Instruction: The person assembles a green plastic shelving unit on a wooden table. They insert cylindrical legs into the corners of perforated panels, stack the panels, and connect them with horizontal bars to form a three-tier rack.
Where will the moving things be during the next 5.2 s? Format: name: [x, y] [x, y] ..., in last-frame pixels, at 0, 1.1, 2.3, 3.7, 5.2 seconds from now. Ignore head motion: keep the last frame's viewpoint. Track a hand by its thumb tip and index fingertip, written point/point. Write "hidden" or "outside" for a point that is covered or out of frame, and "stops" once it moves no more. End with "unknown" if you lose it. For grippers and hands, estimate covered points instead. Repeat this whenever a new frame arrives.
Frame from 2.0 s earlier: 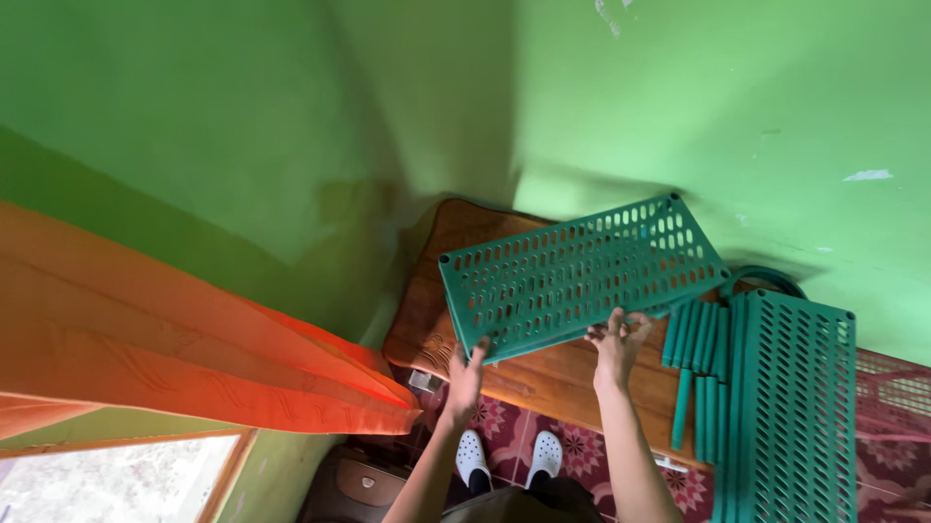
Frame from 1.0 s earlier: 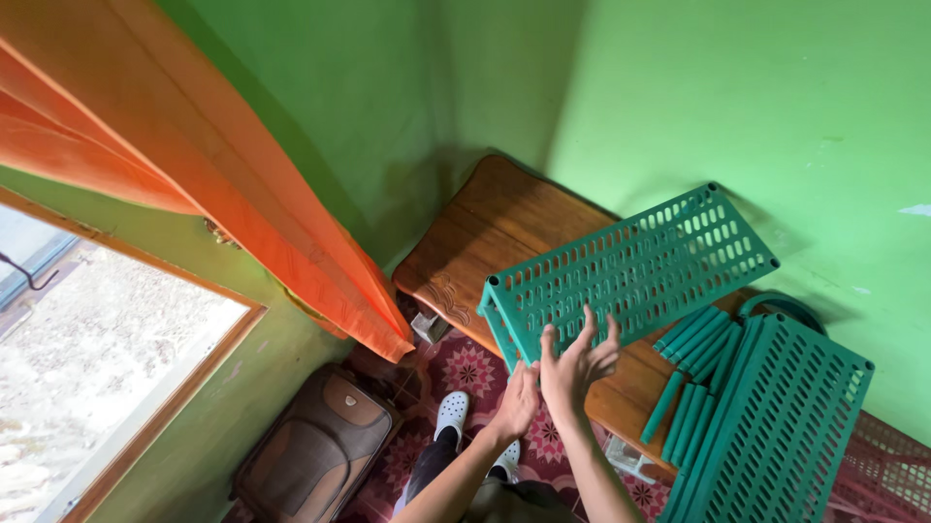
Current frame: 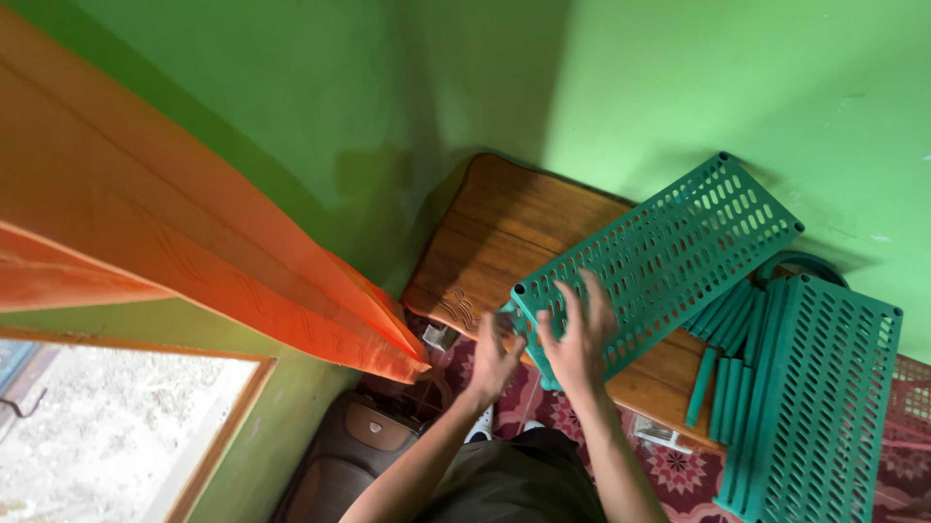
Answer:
green perforated shelf rack: [658, 267] [657, 264] [666, 258] [647, 264] [649, 237]
left hand: [524, 341]/[511, 320] [517, 302]/[510, 280] [514, 281]/[521, 275] [549, 347]/[558, 337] [528, 318]/[534, 313]
right hand: [541, 312]/[561, 283] [522, 313]/[516, 266] [526, 304]/[518, 263] [580, 339]/[576, 334] [548, 316]/[541, 309]

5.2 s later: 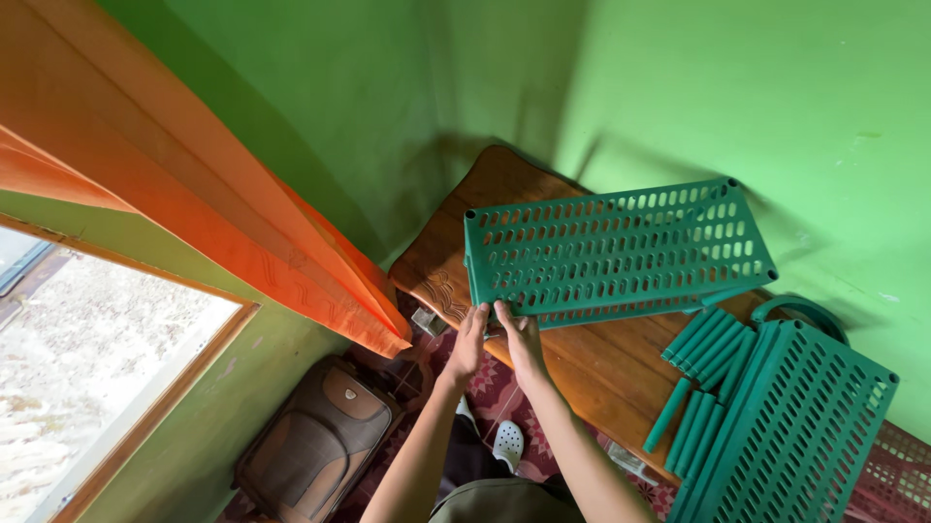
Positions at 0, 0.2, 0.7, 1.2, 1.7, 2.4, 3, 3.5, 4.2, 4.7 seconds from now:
green perforated shelf rack: [618, 251] [619, 247] [612, 242] [616, 252] [620, 249] [610, 237] [604, 249] [573, 246] [556, 236] [540, 237]
left hand: [482, 304]/[494, 303] [482, 300]/[493, 292] [475, 291]/[479, 280] [474, 234]/[473, 210] [477, 241]/[479, 216] [492, 260]/[458, 237] [559, 306]/[551, 304] [518, 283]/[515, 271] [507, 269]/[523, 276] [625, 421]/[616, 412]
right hand: [499, 306]/[498, 299] [499, 302]/[498, 293] [483, 292]/[528, 285] [475, 220]/[477, 197] [478, 219]/[478, 200] [604, 262]/[643, 251] [674, 295]/[671, 295] [625, 309]/[615, 306] [628, 375]/[622, 373] [664, 434]/[659, 431]

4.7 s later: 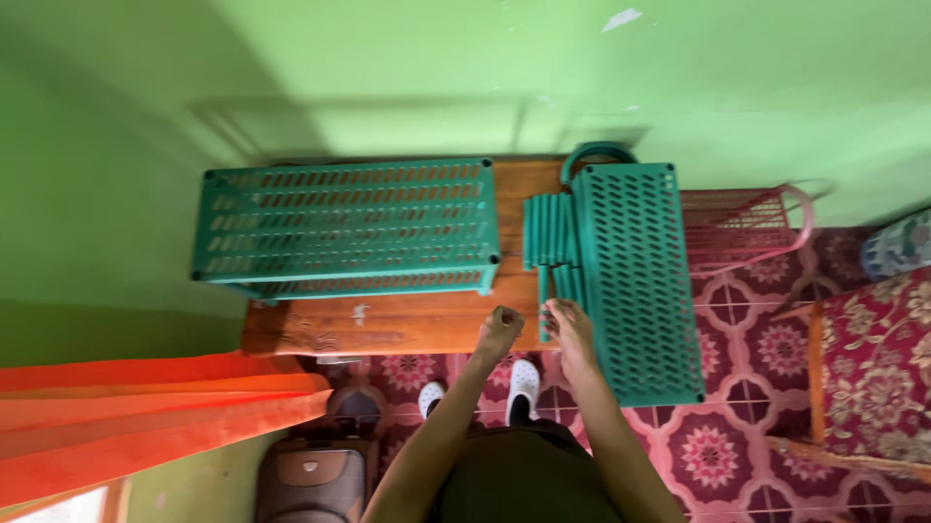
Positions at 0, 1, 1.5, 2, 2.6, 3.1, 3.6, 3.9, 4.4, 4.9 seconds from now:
green plastic tube: [543, 302] [555, 277] [522, 180] [486, 123] [487, 127] [483, 128] [481, 140] [477, 121] stops
green plastic tube: hidden hidden hidden hidden hidden hidden hidden hidden [575, 296] [576, 278]
left hand: [525, 315]/[517, 312] [552, 309]/[544, 290] [510, 212]/[502, 192] [481, 157]/[475, 143] [488, 157]/[478, 146] [475, 155]/[475, 140] [478, 162]/[470, 136] [535, 212]/[526, 209] [575, 297]/[553, 272] [583, 287]/[569, 250]
right hand: [552, 303]/[550, 303] [549, 272]/[539, 263] [529, 163]/[520, 165] [477, 104]/[476, 111] [472, 101]/[484, 124] [472, 99]/[478, 126] [470, 142]/[481, 132] [548, 219]/[543, 228] [603, 280]/[598, 288] [603, 297]/[601, 297]

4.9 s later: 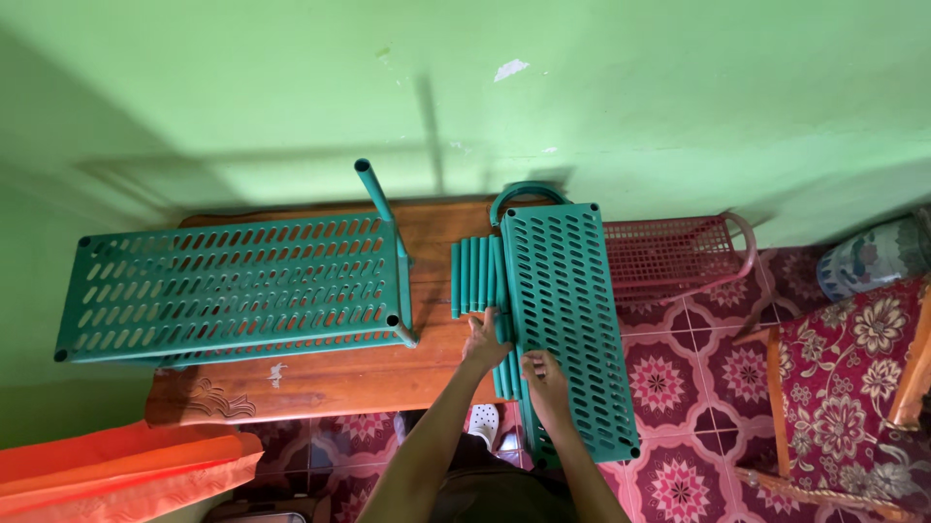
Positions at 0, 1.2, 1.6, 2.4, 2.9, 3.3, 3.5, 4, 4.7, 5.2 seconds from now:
green perforated shelf rack: [236, 288] [257, 291] [250, 284] [299, 269] [269, 270] [283, 274] [281, 275] [253, 279] [239, 279] [269, 277]
green plastic tube: [503, 337] [417, 323] [415, 312] [425, 253] [254, 307] [156, 322] [127, 322] [94, 321] [73, 325] [108, 319]
left hand: [510, 346]/[496, 309] [301, 340]/[302, 341] [231, 336]/[232, 337] [315, 310]/[325, 307] [220, 368]/[235, 381] [189, 375]/[167, 366] [197, 385]/[175, 373] [136, 342]/[105, 324] [124, 330]/[106, 325] [148, 329]/[140, 321]
right hand: [525, 360]/[525, 359] [403, 328]/[415, 323] [396, 320]/[400, 315] [407, 258]/[406, 260] [248, 311]/[247, 319] [133, 324]/[150, 325] [99, 317]/[131, 325] [51, 312]/[79, 315] [39, 302]/[89, 314] [77, 289]/[117, 310]

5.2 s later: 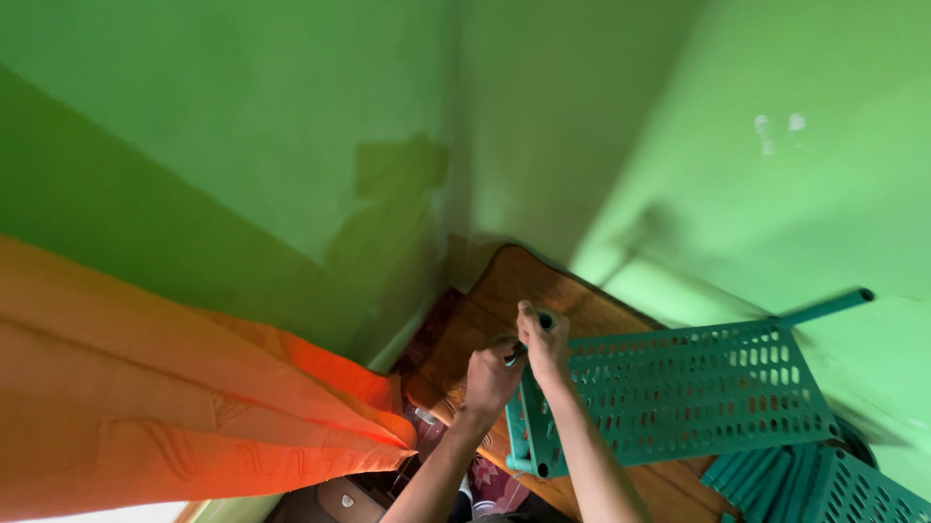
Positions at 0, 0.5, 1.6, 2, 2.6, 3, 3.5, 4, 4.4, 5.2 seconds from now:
green perforated shelf rack: [672, 395] [676, 393] [693, 416] stops
green plastic tube: outside outside outside outside outside outside [560, 486] [582, 503] [570, 480] [560, 465]
left hand: [525, 353]/[521, 340] [524, 358]/[520, 350] outside outside outside outside [564, 504]/[557, 480] [576, 483]/[590, 472] [586, 475]/[584, 498] [564, 426]/[563, 451]
right hand: [524, 299]/[531, 331] [518, 307]/[521, 326] outside outside outside outside [572, 492]/[550, 468] [621, 479]/[580, 445] [591, 454]/[569, 449] [539, 457]/[543, 441]

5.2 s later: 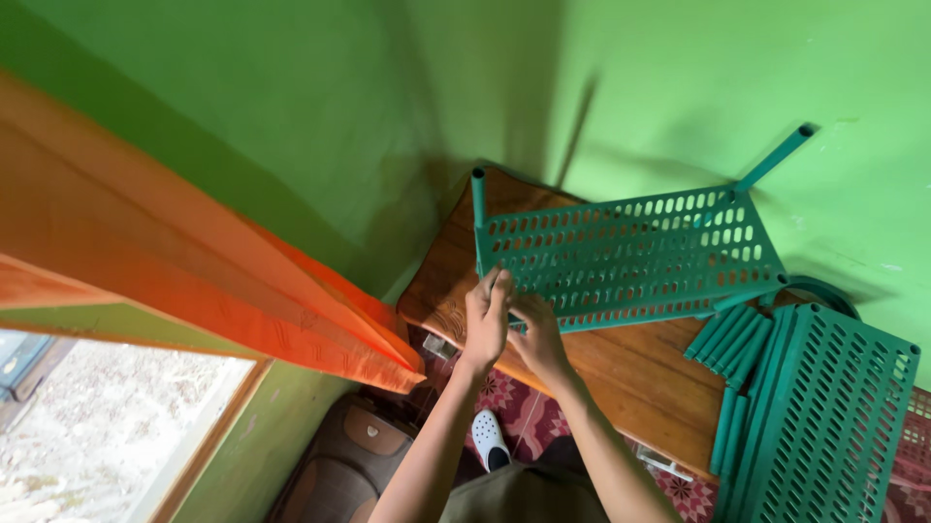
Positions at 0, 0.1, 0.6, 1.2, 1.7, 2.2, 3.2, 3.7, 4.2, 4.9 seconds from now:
green perforated shelf rack: [628, 259] [628, 259] [628, 259] [628, 259] [628, 259] [628, 259] [615, 261] [608, 262] [622, 270] [630, 254]
green plastic tube: [508, 315] [504, 314] [503, 314] [496, 292] stops
green plastic tube: hidden hidden hidden [778, 360] [778, 360] [767, 367] [786, 342] [783, 337] [854, 315] [847, 286]
left hand: [504, 277]/[506, 300] [502, 277]/[502, 306] [474, 282]/[499, 287] [695, 378]/[681, 373] [743, 399]/[721, 374] [718, 389]/[709, 379] [642, 298]/[645, 302] [607, 300]/[621, 306] [716, 329]/[702, 337] [746, 321]/[732, 296]
right hand: [498, 323]/[501, 308] [501, 323]/[501, 307] [506, 325]/[511, 305] [726, 384]/[729, 389] [801, 440]/[794, 442] [806, 443]/[794, 440] [751, 306]/[760, 301] [740, 303]/[743, 311] [799, 281]/[794, 306] [777, 267]/[771, 289]

